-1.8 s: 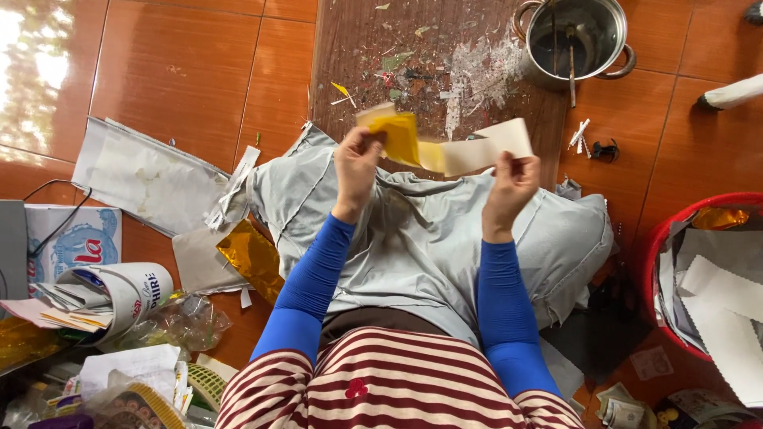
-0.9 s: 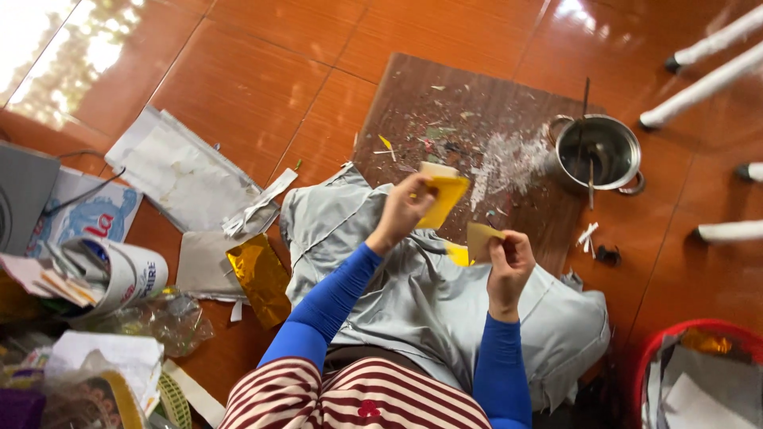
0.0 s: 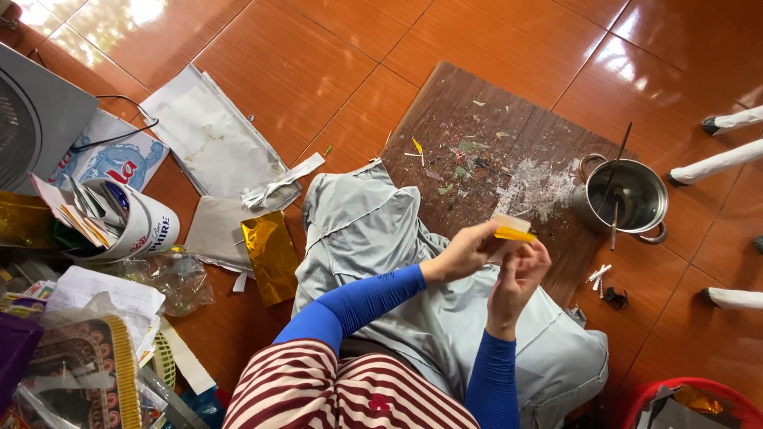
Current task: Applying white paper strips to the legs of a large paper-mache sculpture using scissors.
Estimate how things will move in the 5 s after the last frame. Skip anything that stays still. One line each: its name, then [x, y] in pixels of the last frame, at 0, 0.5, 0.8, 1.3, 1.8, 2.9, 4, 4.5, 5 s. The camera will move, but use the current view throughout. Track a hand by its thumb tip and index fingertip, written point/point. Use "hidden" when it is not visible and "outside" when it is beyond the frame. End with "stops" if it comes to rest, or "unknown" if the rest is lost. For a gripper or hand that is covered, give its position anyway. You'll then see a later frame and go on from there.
gold foil paper strips with white backing: [510, 236] [487, 237] [602, 263] [626, 333] stops
steel glue pot with sticks: [626, 197] [626, 197] [626, 197] [626, 197] [626, 197] [673, 204] [654, 217] stops
white paper-mache horse: [733, 299] [733, 299] [733, 299] [733, 299] [733, 299] [733, 299] outside outside [583, 150]
left hand: [507, 253]/[515, 230] [484, 227]/[488, 209] [476, 298]/[477, 274] [480, 329]/[493, 319] [461, 272]/[468, 236] [455, 269]/[461, 227] [459, 269]/[464, 228] [463, 269]/[468, 229] [446, 251]/[449, 237]
right hand: [511, 253]/[527, 241] [486, 264]/[484, 257] [578, 302]/[592, 298] [624, 355]/[662, 357] [565, 313]/[575, 305] [665, 250]/[653, 237] outside unknown

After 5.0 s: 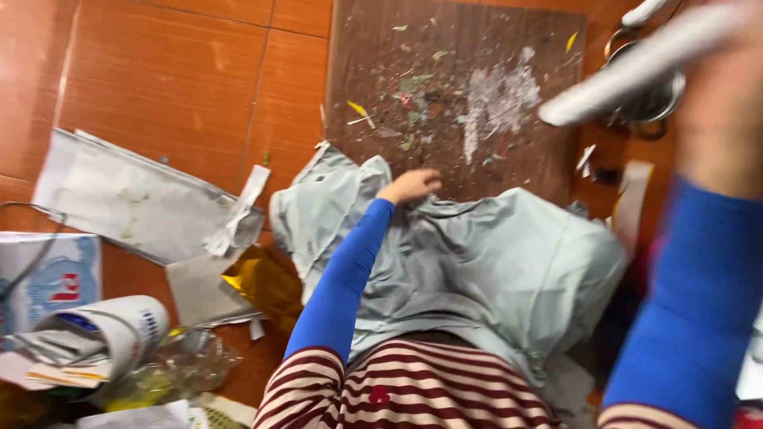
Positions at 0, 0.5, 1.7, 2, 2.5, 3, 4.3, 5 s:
white paper-mache horse: [662, 57] [541, 28] [548, 66] [581, 49] [583, 53] [577, 42] [534, 71] [530, 64]
left hand: [441, 192]/[441, 176] [387, 147]/[374, 119] [398, 150]/[382, 120] [391, 155]/[380, 135] [380, 161]/[371, 146] [381, 162]/[373, 147] [397, 138]/[389, 122] [395, 144]/[381, 116]
right hand: [718, 37]/[710, 33] [399, 52]/[409, 69] [521, 150]/[542, 130] [512, 171]/[521, 149] [506, 194]/[497, 176] [506, 185]/[495, 176] [518, 143]/[544, 131] [519, 161]/[546, 131]

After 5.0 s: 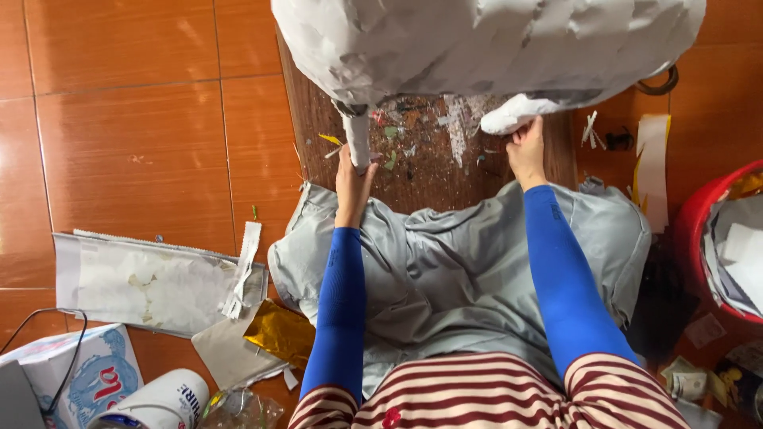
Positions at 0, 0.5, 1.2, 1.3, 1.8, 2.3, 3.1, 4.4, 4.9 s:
white paper-mache horse: [489, 45] [493, 24] outside outside outside outside stops
left hand: [376, 164]/[354, 142] [379, 170]/[356, 147] [387, 72]/[347, 48] [390, 67]/[361, 50] [401, 68]/[375, 44] [480, 273]/[482, 265] [484, 264]/[488, 251] unknown
right hand: [507, 142]/[527, 105] [501, 162]/[516, 135] [499, 157]/[500, 143] [499, 157]/[499, 144] [495, 158]/[494, 147] [489, 160]/[490, 150] [490, 164]/[491, 161] [551, 171]/[554, 160] outside

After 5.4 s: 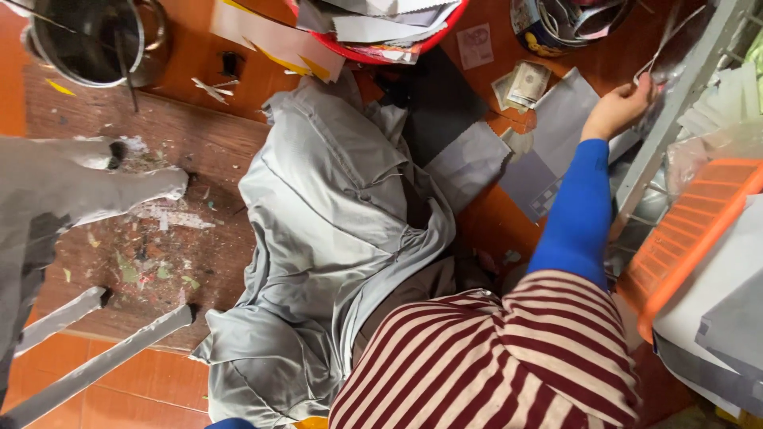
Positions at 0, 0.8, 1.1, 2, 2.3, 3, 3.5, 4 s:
white paper-mache horse: [30, 214] [30, 214] [30, 214] [30, 214] [30, 214] [30, 214] [53, 181] [4, 169]
thin white string: [670, 42] [169, 388] [183, 397] [193, 383] [166, 408] [179, 421] [169, 358] [207, 356]
right hand: [632, 80]/[644, 67] [220, 402]/[212, 406] [227, 399]/[221, 404] [238, 385]/[230, 387] [263, 393]/[254, 400] outside [169, 398]/[154, 389] outside/[116, 408]

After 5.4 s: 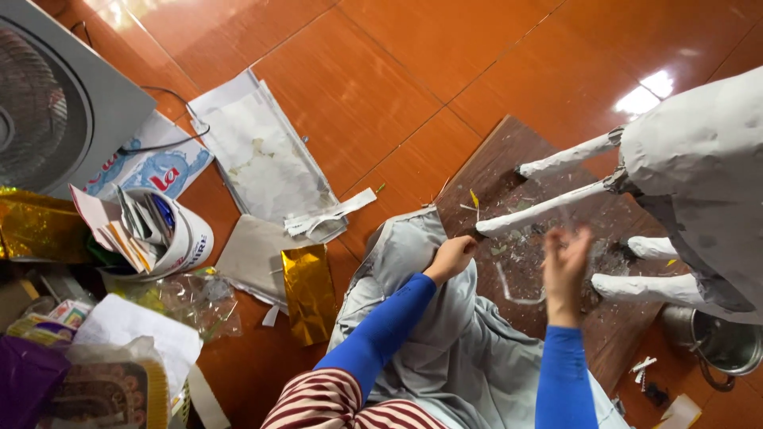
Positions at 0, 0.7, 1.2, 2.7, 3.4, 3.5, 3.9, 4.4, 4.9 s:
white paper-mache horse: [709, 191] [699, 190] [696, 216] [692, 213] [662, 190] stops
thin white string: [525, 298] [540, 321] [522, 333] [520, 307] [513, 291] stops
white paper strip with serrated edge: hidden hidden hidden hidden outside outside outside outside [671, 384]
left hand: [474, 248]/[475, 247] [487, 245]/[485, 223] [488, 250]/[488, 226] [475, 245]/[475, 224] [478, 267]/[478, 263] [478, 267]/[479, 264] [484, 276]/[485, 270] [486, 279]/[486, 273] [529, 318]/[536, 317]
right hand: [550, 232]/[568, 223] [619, 321]/[622, 326] [596, 309]/[626, 299] [553, 307]/[579, 301] [543, 300]/[558, 295] [544, 298]/[558, 293] [588, 337]/[604, 331] outside [601, 390]/[612, 388]

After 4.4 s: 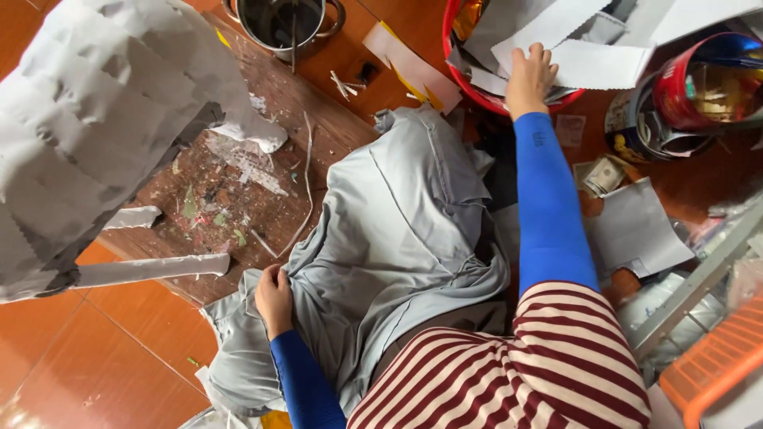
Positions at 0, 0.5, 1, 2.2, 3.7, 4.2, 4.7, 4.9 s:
white paper strip with serrated edge: [548, 26] [331, 128] [278, 224] [417, 189] [444, 190] hidden hidden hidden
black-handled scissors: hidden hidden hidden [447, 277] [490, 163] hidden hidden hidden
small white paper piece: hidden hidden hidden hidden [395, 290] [407, 296] [386, 293] [379, 283]
left hand: [281, 268]/[278, 265] [296, 252]/[299, 239] [275, 261]/[280, 263] [380, 229]/[376, 219] [393, 287]/[396, 275] [405, 300]/[413, 289] [388, 291]/[393, 282] [385, 282]/[387, 272]
right hand: [517, 63]/[514, 57] [340, 206]/[333, 202] [449, 128]/[448, 127] [454, 311]/[443, 272] [490, 190]/[496, 166] unknown

